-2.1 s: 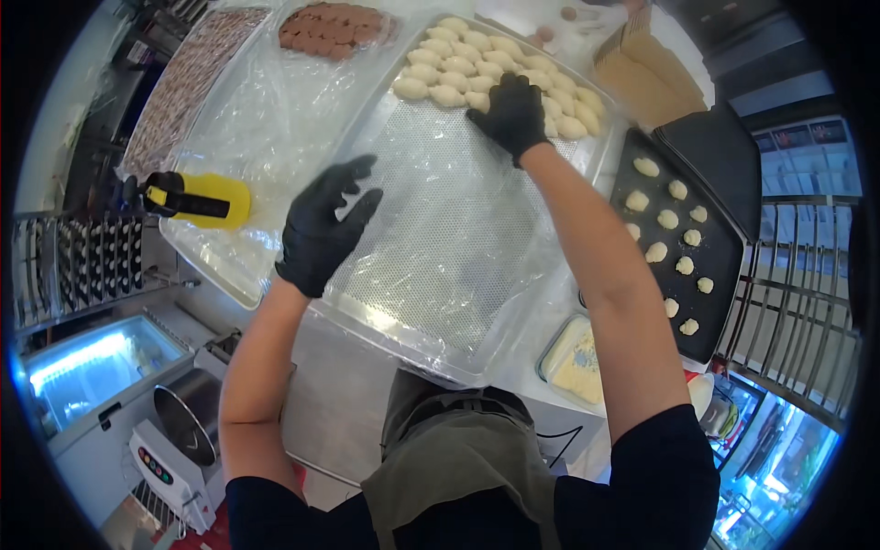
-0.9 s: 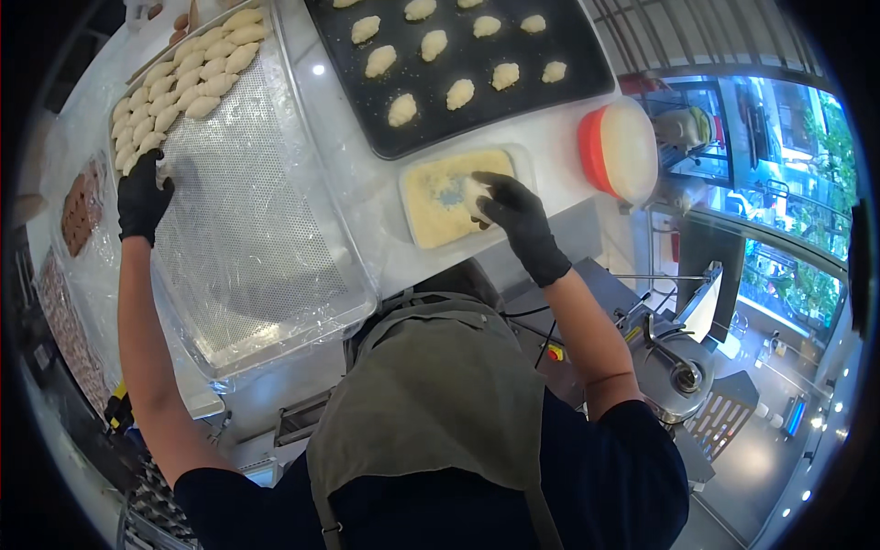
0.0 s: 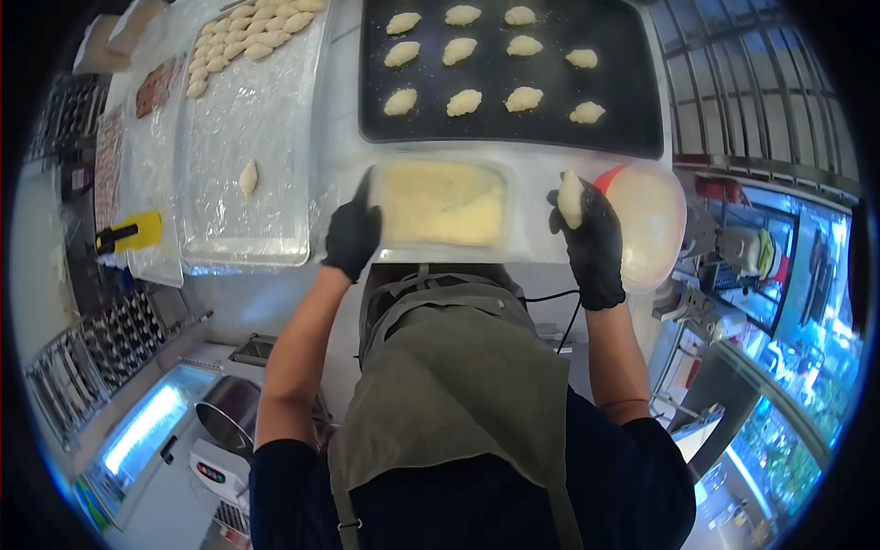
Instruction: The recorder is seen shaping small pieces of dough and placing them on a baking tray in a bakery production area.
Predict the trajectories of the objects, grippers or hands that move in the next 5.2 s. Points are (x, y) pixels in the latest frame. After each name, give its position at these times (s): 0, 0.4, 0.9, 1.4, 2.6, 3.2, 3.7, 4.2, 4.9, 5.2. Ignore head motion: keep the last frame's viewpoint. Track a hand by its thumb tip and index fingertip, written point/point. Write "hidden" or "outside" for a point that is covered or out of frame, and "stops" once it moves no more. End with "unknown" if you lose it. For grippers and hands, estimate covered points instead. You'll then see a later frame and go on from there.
oval dough piece: (571, 199) (497, 196) hidden hidden hidden (435, 187) hidden hidden (530, 213) (554, 229)
oval dough piece: (249, 179) (249, 179) (253, 174) (280, 208) (399, 225) (401, 224) (404, 224) (403, 224) (460, 192) (477, 195)
glass container of yellow crumbs: (440, 205) (460, 206) stops
left hand: (353, 213)/(346, 173) (395, 220)/(384, 180) (266, 178)/(246, 159) (289, 211)/(276, 173) (387, 231)/(382, 201) (390, 231)/(385, 200) (390, 231)/(385, 202) (391, 230)/(386, 201) (455, 205)/(467, 171) (467, 209)/(478, 183)
right hand: (586, 200)/(566, 178) (500, 212)/(500, 178) (450, 207)/(450, 183) (437, 217)/(431, 195) (439, 192)/(440, 181) (437, 199)/(439, 177) (437, 227)/(432, 202) (438, 224)/(435, 200) (539, 229)/(532, 190) (561, 249)/(561, 210)

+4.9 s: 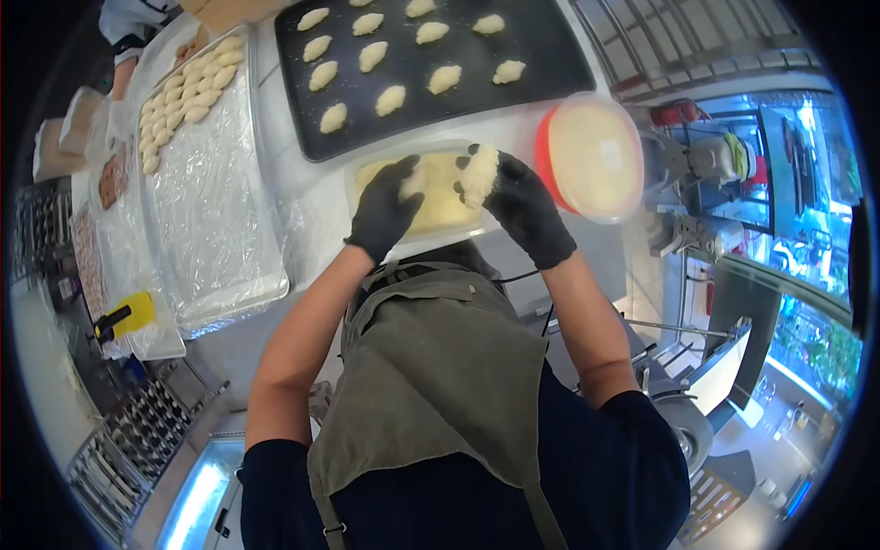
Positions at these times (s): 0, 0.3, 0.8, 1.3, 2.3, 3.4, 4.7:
oval dough piece: (478, 176) (514, 183) (515, 177) (506, 182) (495, 182) (497, 175) (420, 197)
oval dough piece: (413, 181) (433, 181) hidden hidden hidden hidden (379, 177)
left hand: (412, 196)/(413, 160) (426, 198)/(429, 170) (435, 197)/(445, 173) (431, 187)/(443, 165) (407, 187)/(411, 158) (404, 191)/(412, 166) (391, 192)/(388, 158)
right hand: (491, 187)/(475, 154) (519, 200)/(510, 165) (517, 196)/(509, 163) (509, 200)/(504, 169) (501, 198)/(498, 166) (499, 195)/(500, 149) (439, 207)/(436, 178)

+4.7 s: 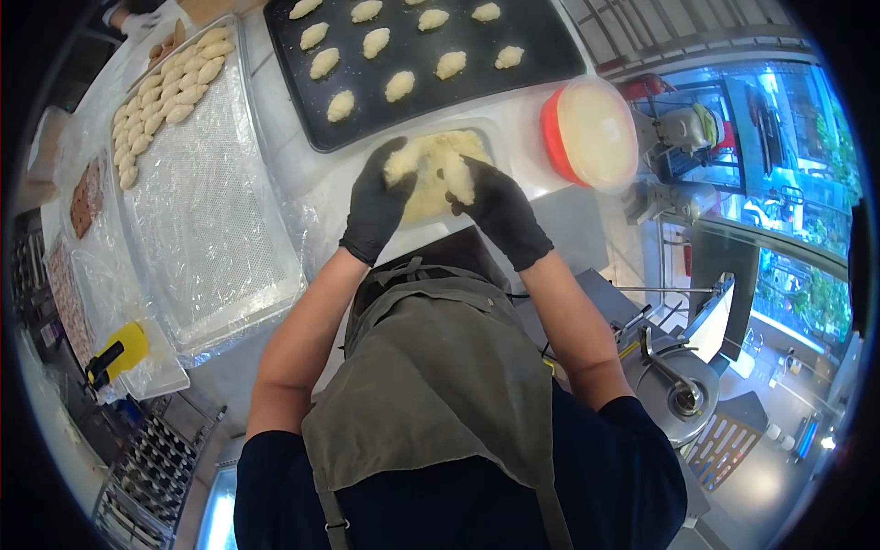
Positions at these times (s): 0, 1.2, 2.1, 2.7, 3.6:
oval dough piece: (458, 179) outside outside outside hidden
oval dough piece: (401, 164) outside stops
left hand: (410, 179)/(404, 145) outside outside (457, 14)/(452, 18) (388, 216)/(367, 167)
right hand: (465, 189)/(456, 162) outside outside outside (490, 191)/(475, 173)

